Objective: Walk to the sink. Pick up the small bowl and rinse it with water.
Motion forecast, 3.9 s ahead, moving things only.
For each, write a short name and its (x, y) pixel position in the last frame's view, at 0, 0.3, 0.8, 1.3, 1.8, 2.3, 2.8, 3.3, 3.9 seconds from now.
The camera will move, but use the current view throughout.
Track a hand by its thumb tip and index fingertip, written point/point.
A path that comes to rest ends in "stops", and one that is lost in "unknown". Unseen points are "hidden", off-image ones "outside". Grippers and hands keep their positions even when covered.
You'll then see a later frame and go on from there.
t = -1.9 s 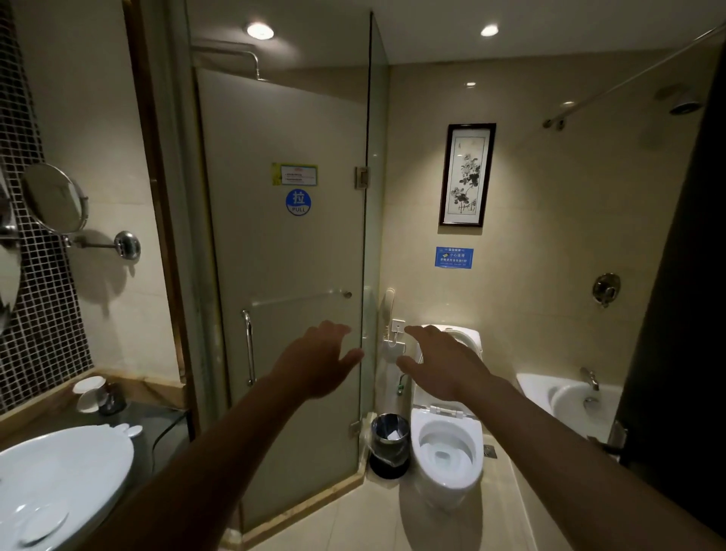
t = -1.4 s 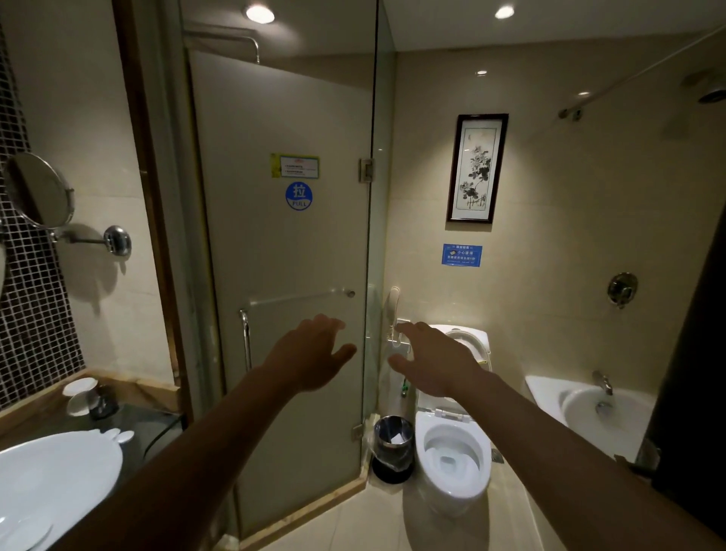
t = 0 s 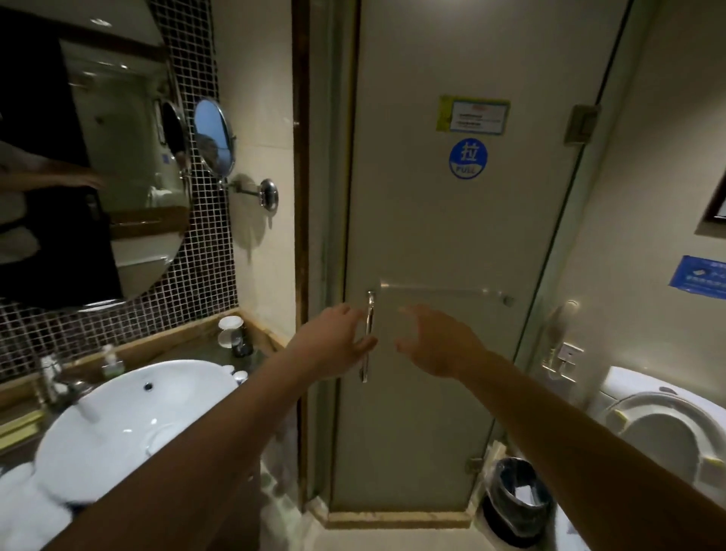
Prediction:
left hand: (377, 333)/(368, 309) (328, 305)/(319, 288) (270, 292)/(260, 279) (214, 284)/(204, 274) (160, 289)/(150, 282) (137, 297)/(128, 292) (135, 335)/(128, 334) (138, 383)/(133, 382) (147, 436)/(143, 441)
right hand: (394, 337)/(399, 305) (340, 316)/(346, 288) (277, 294)/(278, 271) (230, 284)/(230, 266) (179, 286)/(176, 272) (150, 298)/(147, 287) (145, 336)/(140, 332) (149, 380)/(146, 378) (168, 417)/(165, 423)

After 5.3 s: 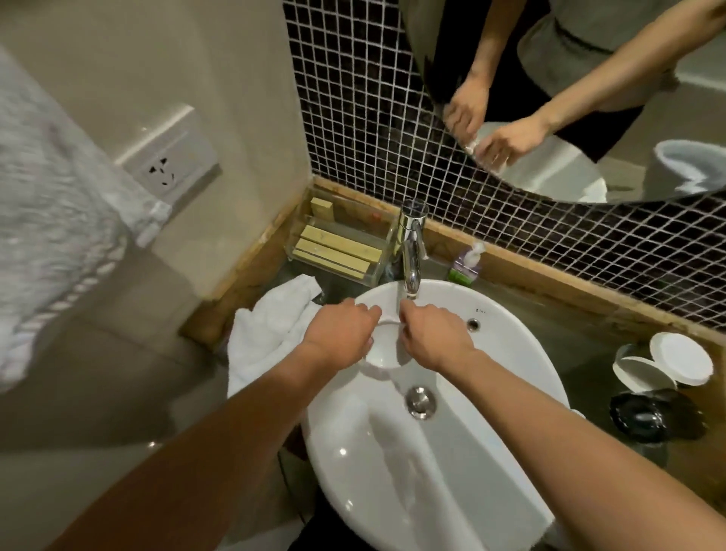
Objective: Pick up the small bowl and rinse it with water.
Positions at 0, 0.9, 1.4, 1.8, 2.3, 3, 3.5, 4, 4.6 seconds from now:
small white bowl: (386, 344) (350, 331) (347, 311) (371, 314) (364, 324) (363, 324) (373, 324) (372, 336) (384, 347)
crumpled white hand towel: (272, 332) (284, 349) (287, 326) (296, 324) (288, 324) (285, 328) (290, 332) (285, 332) (292, 332)
left hand: (371, 331)/(373, 314) (279, 342)/(288, 313) (332, 307)/(337, 285) (363, 318)/(365, 306) (355, 315)/(351, 296) (343, 307)/(343, 284) (359, 325)/(362, 307) (354, 310)/(356, 298) (352, 320)/(354, 298)
right hand: (403, 326)/(404, 311) (369, 312)/(375, 311) (370, 302)/(366, 313) (387, 311)/(384, 324) (384, 310)/(384, 316) (389, 317)/(384, 322) (396, 319)/(387, 331) (399, 326)/(393, 334) (401, 317)/(397, 328)

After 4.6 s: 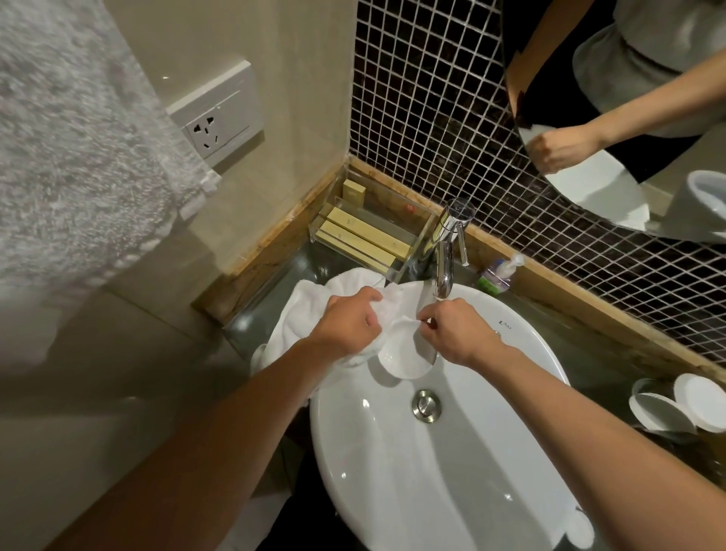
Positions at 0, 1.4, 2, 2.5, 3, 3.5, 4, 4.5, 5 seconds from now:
small white bowl: (406, 350) (403, 347) (422, 342) (411, 332) (412, 333) (404, 337) (408, 341) (414, 345) (412, 355)
left hand: (377, 318)/(381, 294) (404, 315)/(410, 304) (411, 353)/(411, 338) (412, 331)/(412, 320) (410, 328)/(411, 318) (394, 325)/(407, 315) (390, 329)/(400, 323) (394, 323)/(406, 313) (390, 351)/(399, 350)
right hand: (428, 322)/(422, 333) (417, 340)/(420, 337) (424, 341)/(419, 335) (412, 333)/(407, 318) (407, 328)/(406, 313) (407, 334)/(403, 322) (421, 341)/(422, 331) (430, 350)/(429, 335) (426, 361)/(429, 345)

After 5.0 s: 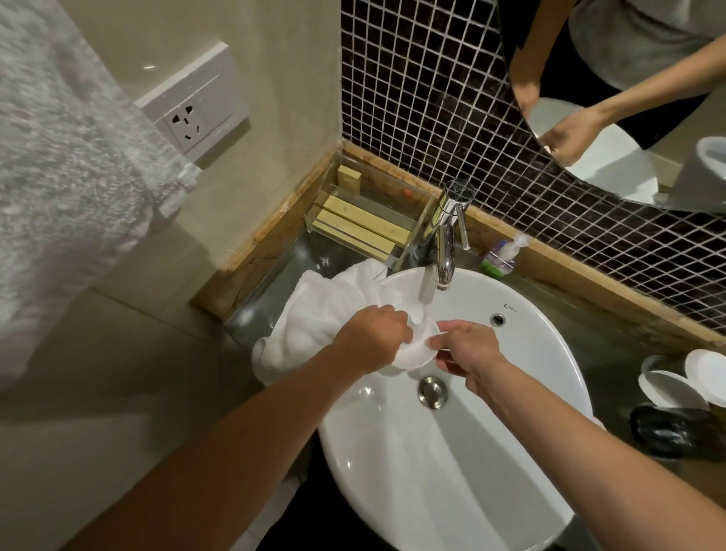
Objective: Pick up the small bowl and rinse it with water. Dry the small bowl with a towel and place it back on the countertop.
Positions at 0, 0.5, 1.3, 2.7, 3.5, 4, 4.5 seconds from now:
small white bowl: (415, 343) (408, 338) (401, 327) (497, 346) (610, 343) (606, 347) (603, 343)
crumpled white hand towel: (321, 316) (317, 315) (302, 309) (298, 298) stops
left hand: (392, 340)/(402, 338) (380, 330)/(382, 331) (343, 307)/(344, 294) (470, 323)/(482, 316) (595, 318)/(604, 309) (593, 334)/(599, 324) (588, 344)/(592, 318)
right hand: (430, 348)/(432, 332) (424, 342)/(425, 324) (421, 331)/(423, 314) (534, 364)/(524, 344) (612, 373)/(625, 359) (598, 372)/(613, 363) (595, 370)/(609, 362)

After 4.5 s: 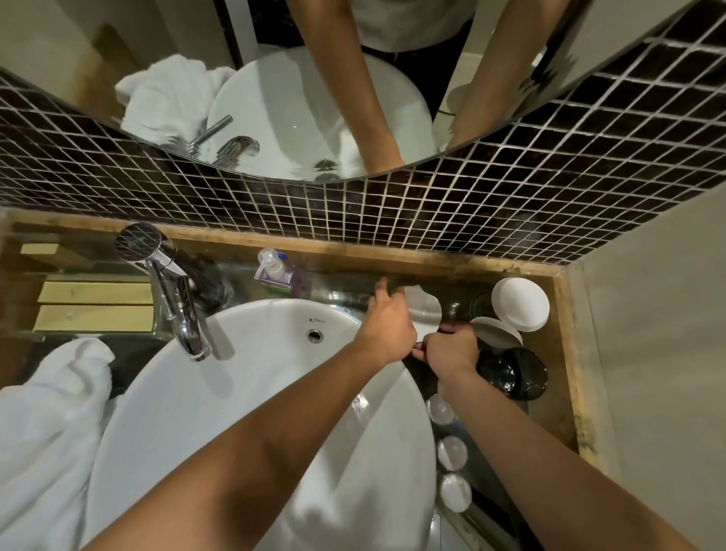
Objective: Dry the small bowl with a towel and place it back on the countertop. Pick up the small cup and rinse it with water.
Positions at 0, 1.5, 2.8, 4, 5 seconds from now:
small white cup: (453, 452) (453, 452) (450, 449) hidden (426, 309)
left hand: (404, 322)/(403, 290) (409, 339)/(406, 312) (453, 421)/(458, 393) (401, 310)/(411, 287) (431, 362)/(429, 345)
right hand: (427, 341)/(437, 324) (436, 365)/(446, 334) (442, 452)/(454, 423) (419, 326)/(424, 305) (431, 368)/(432, 348)

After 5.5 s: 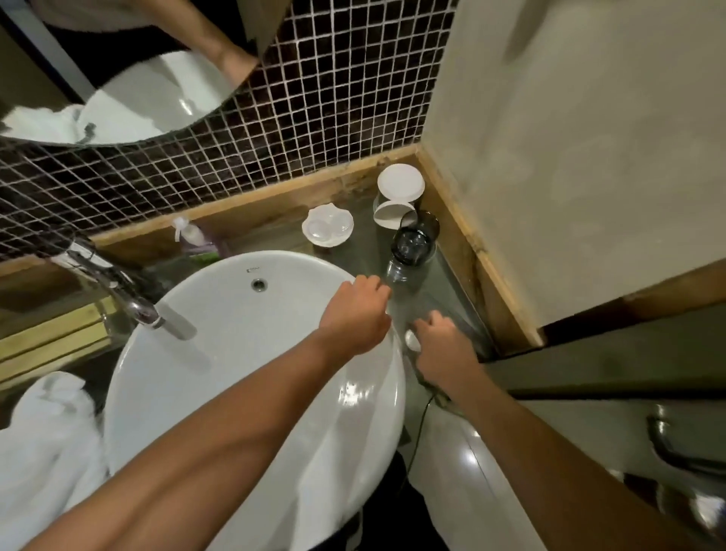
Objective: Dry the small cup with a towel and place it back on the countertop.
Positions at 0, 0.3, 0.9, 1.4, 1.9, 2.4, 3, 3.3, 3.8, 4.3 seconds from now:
small white cup: (414, 340) (411, 339) (354, 242) (329, 221) (333, 217) (333, 220) (329, 216) stops
left hand: (385, 310)/(381, 296) (382, 319)/(381, 304) (326, 251)/(321, 242) (316, 235)/(315, 226) (325, 231)/(324, 219) (325, 232)/(319, 217) (327, 223)/(315, 202) (329, 220)/(320, 200) (326, 225)/(315, 205) (319, 229)/(305, 206)
right hand: (418, 352)/(413, 328) (411, 352)/(409, 325) (360, 252)/(354, 229) (338, 229)/(325, 210) (341, 228)/(335, 206) (343, 230)/(339, 210) (338, 227)/(333, 211) (338, 225)/(334, 199) (334, 224)/(333, 199) (345, 222)/(341, 199)

